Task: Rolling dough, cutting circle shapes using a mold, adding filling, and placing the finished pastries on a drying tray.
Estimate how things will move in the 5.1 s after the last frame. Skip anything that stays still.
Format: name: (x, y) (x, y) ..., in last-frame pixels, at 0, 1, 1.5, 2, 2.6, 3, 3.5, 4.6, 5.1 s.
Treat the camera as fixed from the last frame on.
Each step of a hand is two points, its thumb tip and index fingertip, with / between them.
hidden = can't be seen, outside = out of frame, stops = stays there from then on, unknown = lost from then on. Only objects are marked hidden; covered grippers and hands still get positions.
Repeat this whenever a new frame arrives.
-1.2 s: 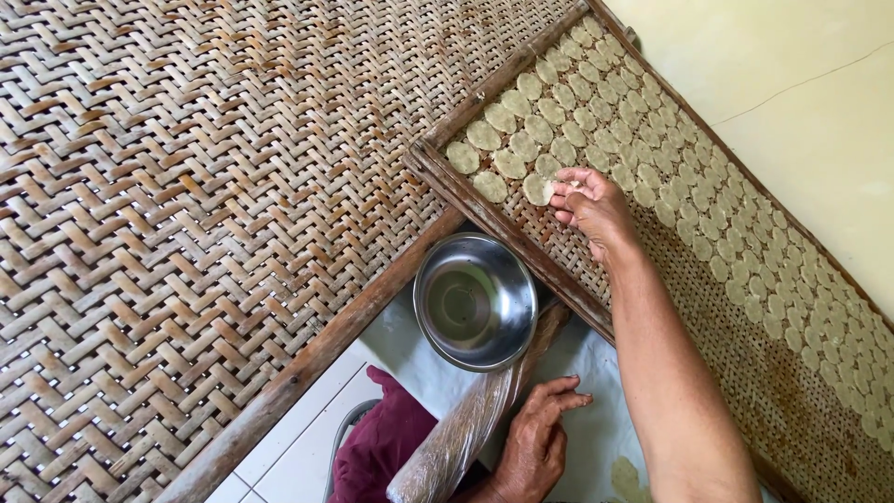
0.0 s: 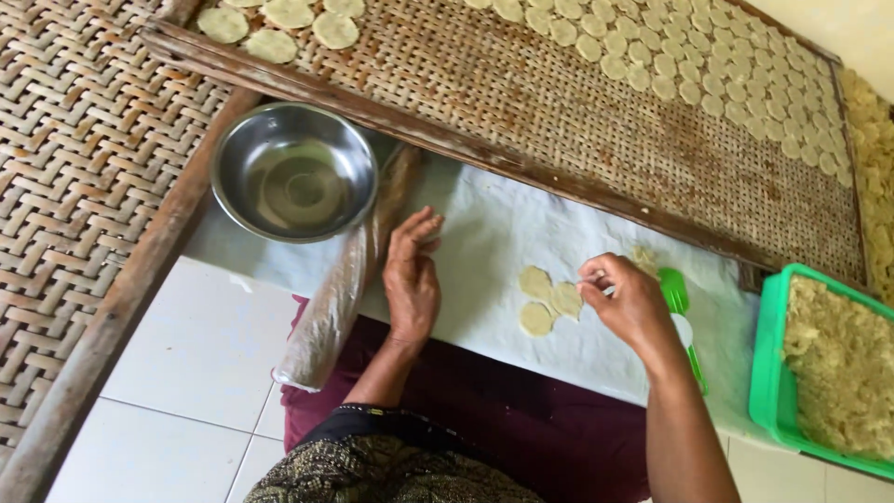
round pale dough disc: (536, 319) (535, 318) (540, 314) (557, 348) (472, 166) (344, 80) (332, 39) (313, 48) (322, 54)
left hand: (420, 258)/(438, 219) (416, 255)/(434, 218) (415, 257)/(434, 219) (417, 255)/(434, 217) (433, 271)/(449, 222) stops
right hand: (580, 286)/(585, 271) (550, 316)/(543, 287) (543, 316)/(545, 297) (570, 363)/(570, 351) (499, 159)/(485, 148) (370, 70)/(349, 56) (361, 38)/(344, 21) (345, 65)/(341, 42) (368, 69)/(350, 44)

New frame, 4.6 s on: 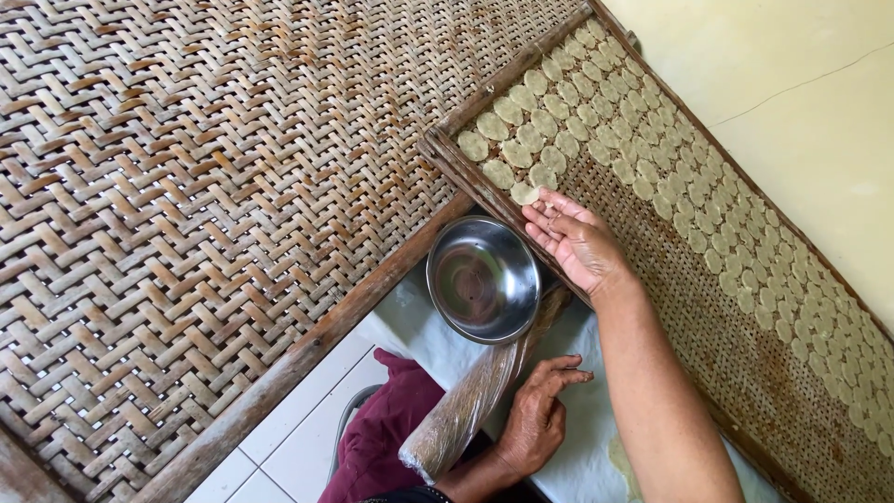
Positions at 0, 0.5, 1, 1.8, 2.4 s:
right hand: (545, 215)/(540, 192) (554, 221)/(544, 194) (553, 227)/(539, 199) (560, 240)/(564, 215) (707, 472)/(706, 459)

